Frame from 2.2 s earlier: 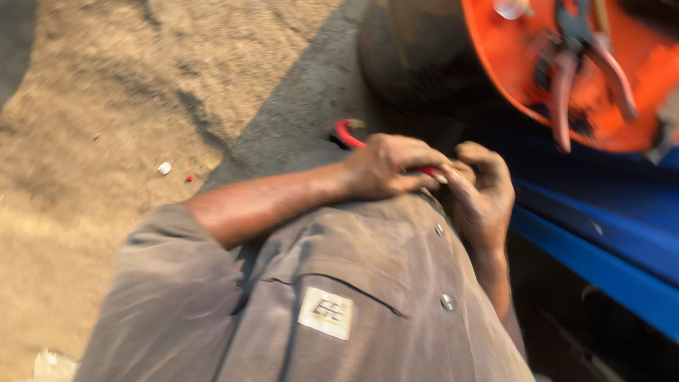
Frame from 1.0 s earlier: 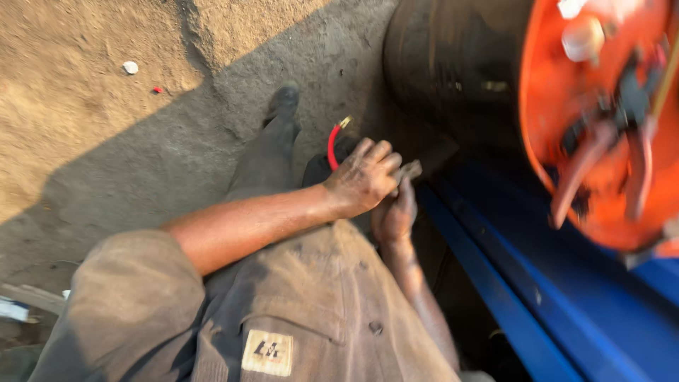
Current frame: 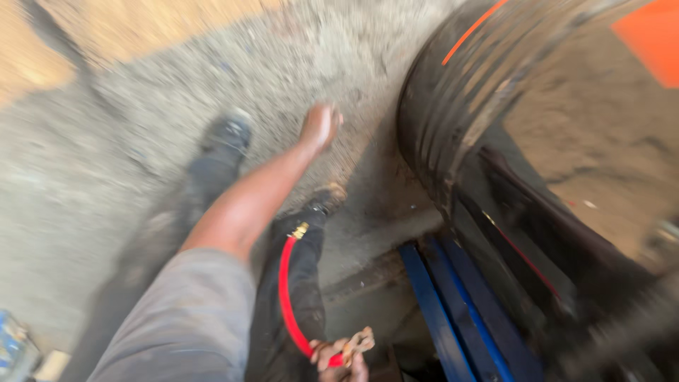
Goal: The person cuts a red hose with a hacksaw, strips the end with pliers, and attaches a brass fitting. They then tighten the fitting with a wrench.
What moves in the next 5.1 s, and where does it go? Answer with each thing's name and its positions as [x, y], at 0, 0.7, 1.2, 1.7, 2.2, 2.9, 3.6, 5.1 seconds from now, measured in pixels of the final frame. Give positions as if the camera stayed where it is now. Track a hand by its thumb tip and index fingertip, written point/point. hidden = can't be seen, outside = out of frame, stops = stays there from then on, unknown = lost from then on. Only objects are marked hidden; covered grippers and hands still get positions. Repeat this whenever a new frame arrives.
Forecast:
red hose with brass fitting: [286, 308] outside outside outside outside outside outside outside
left hand: [340, 115]/[333, 116] outside outside outside outside outside outside outside
right hand: [360, 350]/[358, 327] [419, 380]/[400, 365] outside outside outside outside outside outside

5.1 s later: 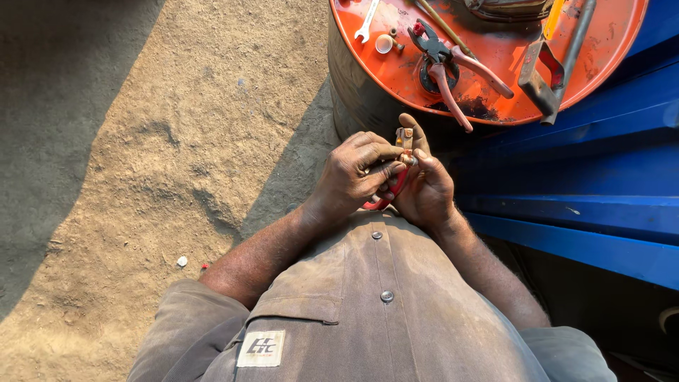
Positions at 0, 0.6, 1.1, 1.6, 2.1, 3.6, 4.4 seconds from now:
red hose with brass fitting: [388, 195] [388, 193] [389, 190] [387, 190] [383, 190] [354, 140] [343, 138]
left hand: [398, 167]/[398, 153] [397, 168]/[395, 151] [393, 160]/[392, 154] [392, 166]/[391, 153] [388, 170]/[390, 152] [369, 151]/[364, 124] [364, 143]/[337, 72]
right hand: [421, 148]/[403, 117] [422, 153]/[406, 114] [421, 151]/[403, 112] [419, 150]/[398, 112] [414, 148]/[393, 111] [445, 90]/[418, 72] [368, 91]/[379, 62]

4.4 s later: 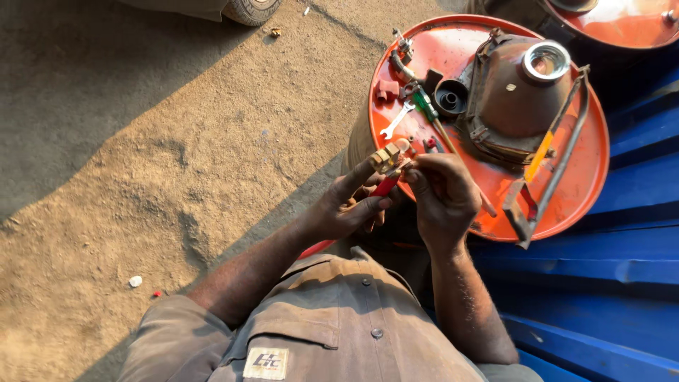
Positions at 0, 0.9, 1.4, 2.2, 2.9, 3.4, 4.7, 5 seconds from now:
red hose with brass fitting: [373, 196] [382, 210] [388, 208] [360, 195] [374, 187] [385, 187] [396, 132] [417, 152]
silver open-end wrench: [397, 120] [397, 120] [397, 120] [416, 169] [449, 173] [590, 222] [470, 262] [455, 255]
left hand: [384, 207]/[384, 150] [381, 211]/[408, 185] [387, 212]/[412, 183] [375, 176]/[381, 135] [374, 191]/[388, 190] [377, 187]/[395, 191] [408, 233]/[422, 234] [398, 229]/[405, 229]
right hand: [406, 169]/[421, 153] [415, 194]/[400, 206] [423, 187]/[408, 202] [423, 178]/[410, 168] [449, 184]/[449, 174] [582, 237]/[560, 232] [478, 249]/[455, 234] [458, 244]/[444, 243]

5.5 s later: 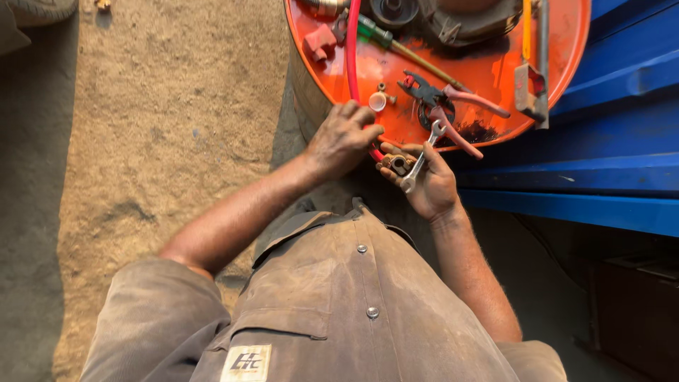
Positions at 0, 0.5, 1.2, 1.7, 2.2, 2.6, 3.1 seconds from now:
red hose with brass fitting: [352, 80] [332, 90] [323, 108] [322, 109] [324, 101] stops
silver open-end wrench: [422, 157] [389, 124] [330, 175] [321, 169] [310, 114] [316, 165] [327, 170]
left hand: [373, 149]/[375, 136] [382, 149]/[376, 140] [336, 172]/[338, 176] [338, 162]/[333, 178] [327, 128]/[325, 128] [302, 167]/[295, 165] [336, 160]/[333, 166]
right hand: [431, 143]/[405, 144] [407, 131]/[371, 130] [348, 159]/[343, 144] [348, 160]/[339, 143] [354, 157]/[342, 141] [354, 152]/[341, 136] [354, 151]/[343, 135]

